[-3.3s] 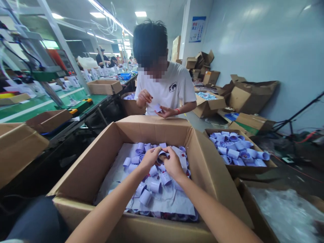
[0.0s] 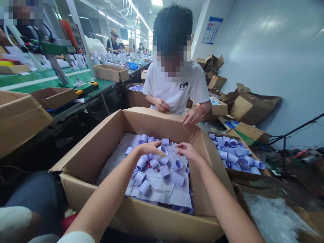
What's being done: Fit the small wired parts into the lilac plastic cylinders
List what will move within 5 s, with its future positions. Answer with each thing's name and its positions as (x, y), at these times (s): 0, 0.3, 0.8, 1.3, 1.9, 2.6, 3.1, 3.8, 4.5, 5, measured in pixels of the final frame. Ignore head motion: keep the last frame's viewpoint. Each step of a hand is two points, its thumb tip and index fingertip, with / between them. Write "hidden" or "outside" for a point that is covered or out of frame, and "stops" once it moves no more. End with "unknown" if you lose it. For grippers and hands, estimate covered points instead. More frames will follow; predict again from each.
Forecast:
lilac plastic cylinder: (157, 155) (162, 159) (159, 151) (160, 147) (163, 149) (164, 148) (164, 147) (166, 147) (169, 147) (172, 148)
small red wired part: hidden (173, 150) (184, 150) (191, 148) (178, 154) (176, 153) (177, 149) (173, 146) (171, 147) (174, 149)
left hand: (164, 157)/(164, 151) (166, 161)/(168, 155) (161, 152)/(164, 150) (160, 153)/(163, 143) (164, 158)/(167, 147) (165, 159)/(168, 146) (165, 159)/(168, 145) (169, 157)/(170, 144) (171, 158)/(172, 144) (174, 159)/(174, 144)
right hand: (175, 152)/(175, 149) (174, 155)/(175, 148) (182, 151)/(181, 149) (194, 150)/(187, 146) (180, 155)/(177, 152) (177, 154)/(174, 151) (179, 148)/(176, 146) (171, 151)/(169, 145) (172, 149)/(168, 147) (171, 147)/(172, 144)

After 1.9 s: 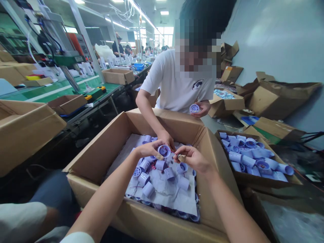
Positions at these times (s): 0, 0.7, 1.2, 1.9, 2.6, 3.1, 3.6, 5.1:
lilac plastic cylinder: (164, 151) (164, 151) (164, 150) (167, 149) (169, 149) (173, 150) (173, 152) hidden
small red wired part: (177, 157) (175, 156) (177, 151) (174, 148) (172, 149) (175, 151) (175, 153) hidden
left hand: (164, 162)/(168, 149) (165, 162)/(168, 147) (164, 162)/(168, 146) (170, 160)/(171, 146) (172, 160)/(173, 145) (175, 162)/(176, 146) (174, 161)/(175, 150) unknown
right hand: (179, 159)/(176, 155) (175, 157)/(174, 153) (178, 152)/(177, 149) (172, 153)/(171, 147) (173, 151)/(169, 149) (172, 149)/(174, 145) (172, 150)/(174, 147) (274, 132)/(271, 141)

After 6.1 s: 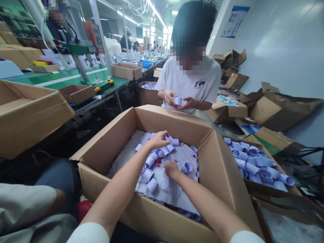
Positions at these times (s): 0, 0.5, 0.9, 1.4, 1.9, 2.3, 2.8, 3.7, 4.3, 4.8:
lilac plastic cylinder: hidden (171, 144) (172, 151) (171, 149) (169, 143) (170, 144) (166, 137) (172, 140) (174, 143) (174, 143)
small red wired part: hidden (186, 143) (185, 147) (189, 146) (189, 147) (185, 151) (192, 147) (188, 145) (188, 146) (185, 146)
left hand: (169, 142)/(169, 139) (174, 149)/(178, 144) (172, 158)/(179, 156) (173, 154)/(177, 150) (166, 149)/(174, 141) (166, 150)/(176, 141) (172, 139)/(169, 134) (172, 133)/(174, 133) (175, 134)/(176, 135) (175, 135)/(176, 138)

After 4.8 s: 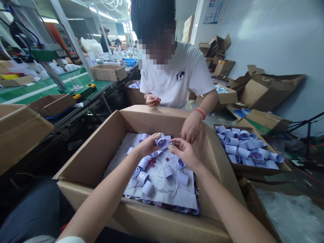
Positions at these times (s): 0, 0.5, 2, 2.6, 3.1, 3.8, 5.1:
lilac plastic cylinder: (162, 142) (163, 143) (168, 145) (171, 146) (172, 144) (173, 138) hidden
left hand: (162, 134)/(164, 136) (163, 134)/(164, 137) (169, 138)/(171, 138) (171, 140)/(172, 137) (170, 139)/(171, 136) (172, 133)/(173, 128) (150, 134)/(148, 132)
right hand: (169, 149)/(170, 143) (169, 149)/(169, 144) (169, 149)/(164, 147) (170, 147)/(170, 139) (171, 144)/(170, 137) (172, 139)/(173, 133) (171, 149)/(171, 146)

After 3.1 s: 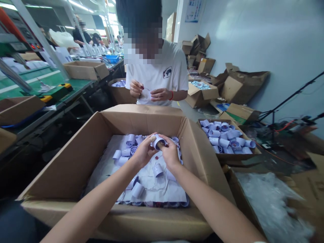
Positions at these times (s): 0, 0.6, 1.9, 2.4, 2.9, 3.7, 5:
lilac plastic cylinder: hidden hidden (132, 130) (131, 142) (132, 143) (141, 152) (137, 145)
small red wired part: hidden hidden hidden (156, 158) (156, 158) (157, 138) (157, 150)
left hand: (156, 137)/(157, 134) (156, 132)/(158, 127) (137, 134)/(134, 133) (133, 142)/(133, 139) (136, 148)/(134, 140) (140, 161)/(151, 138) (136, 153)/(142, 138)
right hand: (157, 142)/(156, 136) (157, 138)/(158, 132) (158, 148)/(158, 145) (158, 152)/(158, 152) (155, 152)/(156, 155) (157, 136)/(157, 135) (154, 154)/(152, 149)

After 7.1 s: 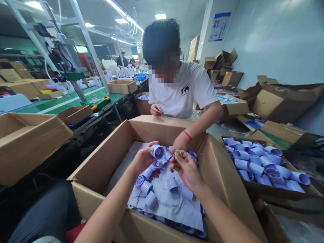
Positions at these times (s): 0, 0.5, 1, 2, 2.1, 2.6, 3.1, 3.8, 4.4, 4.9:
lilac plastic cylinder: (157, 152) (160, 154) (162, 158) (161, 155) (162, 156) (162, 155) (162, 155) (164, 160) (166, 162) (165, 160)
small red wired part: (174, 157) (173, 159) (174, 158) (176, 159) (174, 161) (170, 165) (168, 167) (173, 159) (169, 162) (172, 160)
left hand: (154, 150)/(157, 143) (157, 152)/(158, 146) (165, 171)/(163, 150) (164, 161)/(164, 149) (165, 161)/(165, 150) (164, 162)/(166, 151) (163, 161)/(164, 150) (166, 166)/(167, 156) (170, 169)/(169, 157) (165, 165)/(165, 155)
right hand: (176, 154)/(176, 157) (171, 157)/(174, 156) (173, 159)/(171, 154) (173, 163)/(170, 157) (173, 164)/(169, 159) (169, 168)/(163, 164) (168, 170)/(161, 166) (171, 163)/(167, 156) (172, 163)/(165, 160) (172, 162)/(168, 158)

